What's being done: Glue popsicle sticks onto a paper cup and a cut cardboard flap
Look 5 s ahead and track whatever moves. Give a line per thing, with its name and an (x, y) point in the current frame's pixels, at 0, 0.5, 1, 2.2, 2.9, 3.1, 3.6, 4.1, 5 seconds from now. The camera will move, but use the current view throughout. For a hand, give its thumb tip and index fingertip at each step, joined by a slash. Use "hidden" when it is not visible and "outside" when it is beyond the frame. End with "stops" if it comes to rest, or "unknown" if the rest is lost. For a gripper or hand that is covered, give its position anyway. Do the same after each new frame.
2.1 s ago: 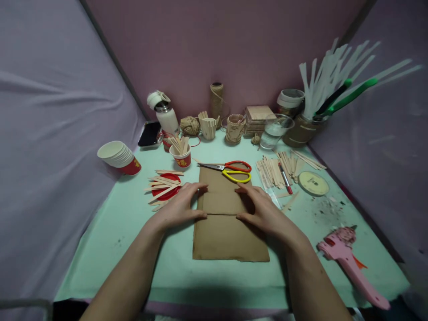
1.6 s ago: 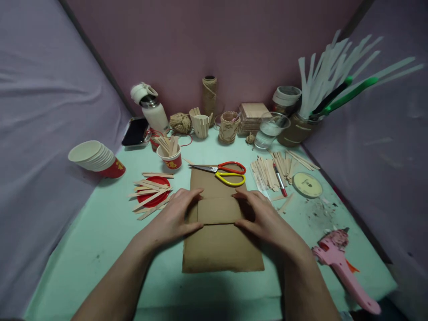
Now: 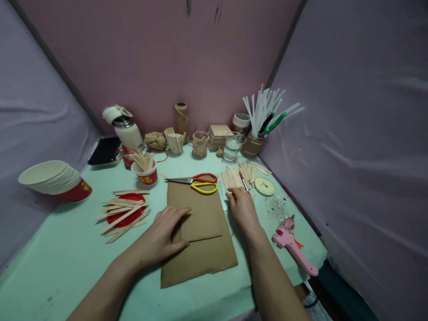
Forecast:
left hand: (185, 238)/(192, 211) (185, 241)/(193, 213) (186, 243)/(193, 214) (188, 243)/(192, 214) (189, 242)/(191, 213) (189, 227)/(191, 219) (186, 220)/(190, 222) (187, 221)/(191, 222) (184, 218)/(189, 220)
right hand: (230, 193)/(227, 191) (238, 187)/(239, 187) (235, 190)/(237, 184) (242, 186)/(239, 188) (218, 217)/(218, 222) (218, 215)/(216, 214) (216, 213)/(214, 216) stops

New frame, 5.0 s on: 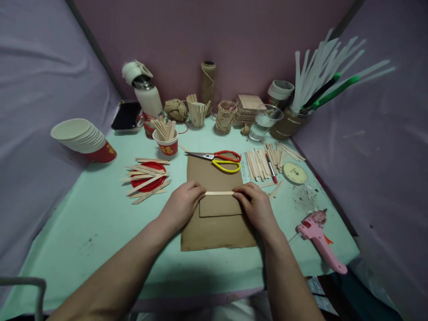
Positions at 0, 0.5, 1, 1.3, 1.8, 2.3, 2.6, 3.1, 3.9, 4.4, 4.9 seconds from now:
small cardboard rectangle: (220, 205) (220, 206) (225, 213) stops
wooden popsicle stick: (219, 193) (218, 193) (218, 194) (218, 194) (219, 193) (222, 192) (226, 191) (228, 191) (213, 194) (247, 245) (248, 257)
pink hot glue gun: (318, 235) (318, 235) (318, 235) (318, 235) (318, 235) (318, 235) (318, 235) (318, 235) (313, 229) (315, 241) (306, 236)
left hand: (204, 192)/(208, 195) (197, 194)/(205, 190) (199, 194)/(206, 192) (201, 194)/(206, 193) (202, 192)/(206, 195) (209, 191)/(211, 191) (220, 190)/(218, 194) (216, 190)/(217, 192) (219, 195)/(216, 191) (260, 255)/(248, 239) (263, 272)/(256, 253)
right hand: (236, 191)/(232, 193) (236, 192)/(232, 193) (236, 192)/(232, 193) (236, 192)/(232, 193) (236, 191)/(232, 193) (235, 190)/(232, 192) (234, 189)/(231, 191) (238, 192)/(236, 186) (306, 231)/(314, 235) (279, 236)/(275, 239) (270, 232)/(267, 234)

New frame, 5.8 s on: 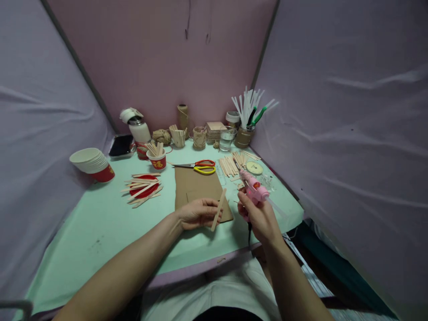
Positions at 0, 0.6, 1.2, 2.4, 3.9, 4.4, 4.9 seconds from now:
wooden popsicle stick: (219, 210) (210, 202) (211, 201) (210, 201) (199, 183) (198, 182) (193, 182)
pink hot glue gun: (255, 190) (243, 207) (241, 206) (238, 208) (226, 216) (226, 217) (269, 199)
left hand: (220, 210)/(219, 208) (211, 198)/(210, 196) (212, 200)/(212, 199) (210, 197)/(211, 196) (201, 185)/(200, 183) stops
right hand: (239, 193)/(237, 196) (234, 211)/(229, 208) (232, 209)/(227, 209) (229, 212)/(226, 213) (219, 220)/(217, 218) (218, 221)/(214, 218) (260, 203)/(267, 204)

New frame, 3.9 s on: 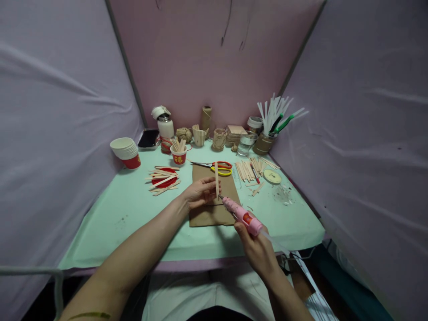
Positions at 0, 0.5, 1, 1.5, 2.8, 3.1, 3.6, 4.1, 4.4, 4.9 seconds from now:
wooden popsicle stick: (217, 181) (216, 180) (211, 180) (219, 187) (222, 189) (222, 189) (217, 189) stops
pink hot glue gun: (242, 217) (242, 218) (287, 209) stops
left hand: (219, 183)/(218, 181) (219, 183)/(217, 181) (217, 183)/(216, 180) (216, 185)/(216, 190) (215, 188)/(216, 191) (214, 186)/(216, 187) (202, 190)/(206, 189) stops
right hand: (235, 220)/(231, 218) (234, 220)/(229, 217) (277, 211)/(283, 215) (279, 207)/(289, 203) (232, 192)/(231, 190) (232, 191)/(231, 190) (231, 187)/(228, 188) stops

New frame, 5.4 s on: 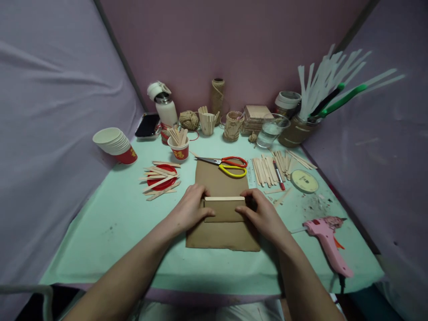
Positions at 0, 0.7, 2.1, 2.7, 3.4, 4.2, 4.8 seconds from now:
small cardboard rectangle: (225, 210) (226, 202) (227, 208) (226, 207) stops
left hand: (213, 211)/(208, 199) (216, 197)/(218, 194) (219, 198)/(216, 197) (226, 198)/(224, 197) (219, 191)/(218, 193) stops
right hand: (239, 206)/(241, 198) (244, 199)/(243, 197) (243, 199)/(244, 200) (243, 198)/(243, 198) (239, 195)/(235, 192) (245, 192)/(240, 193) (246, 192)/(241, 196)

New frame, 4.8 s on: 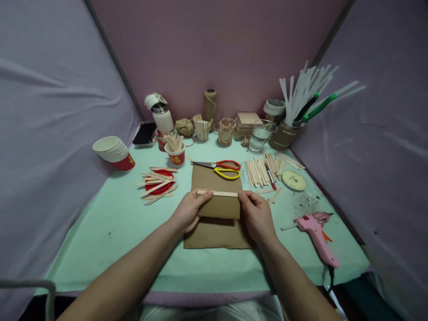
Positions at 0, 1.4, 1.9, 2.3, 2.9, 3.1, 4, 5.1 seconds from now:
left hand: (214, 191)/(214, 193) (208, 192)/(207, 188) (209, 196)/(213, 197) stops
right hand: (239, 192)/(235, 196) (236, 194)/(233, 188) (228, 200)/(225, 198) (228, 200)/(225, 198) (229, 200)/(226, 200) (230, 199)/(227, 200) (254, 182)/(256, 185) (253, 183)/(256, 185)

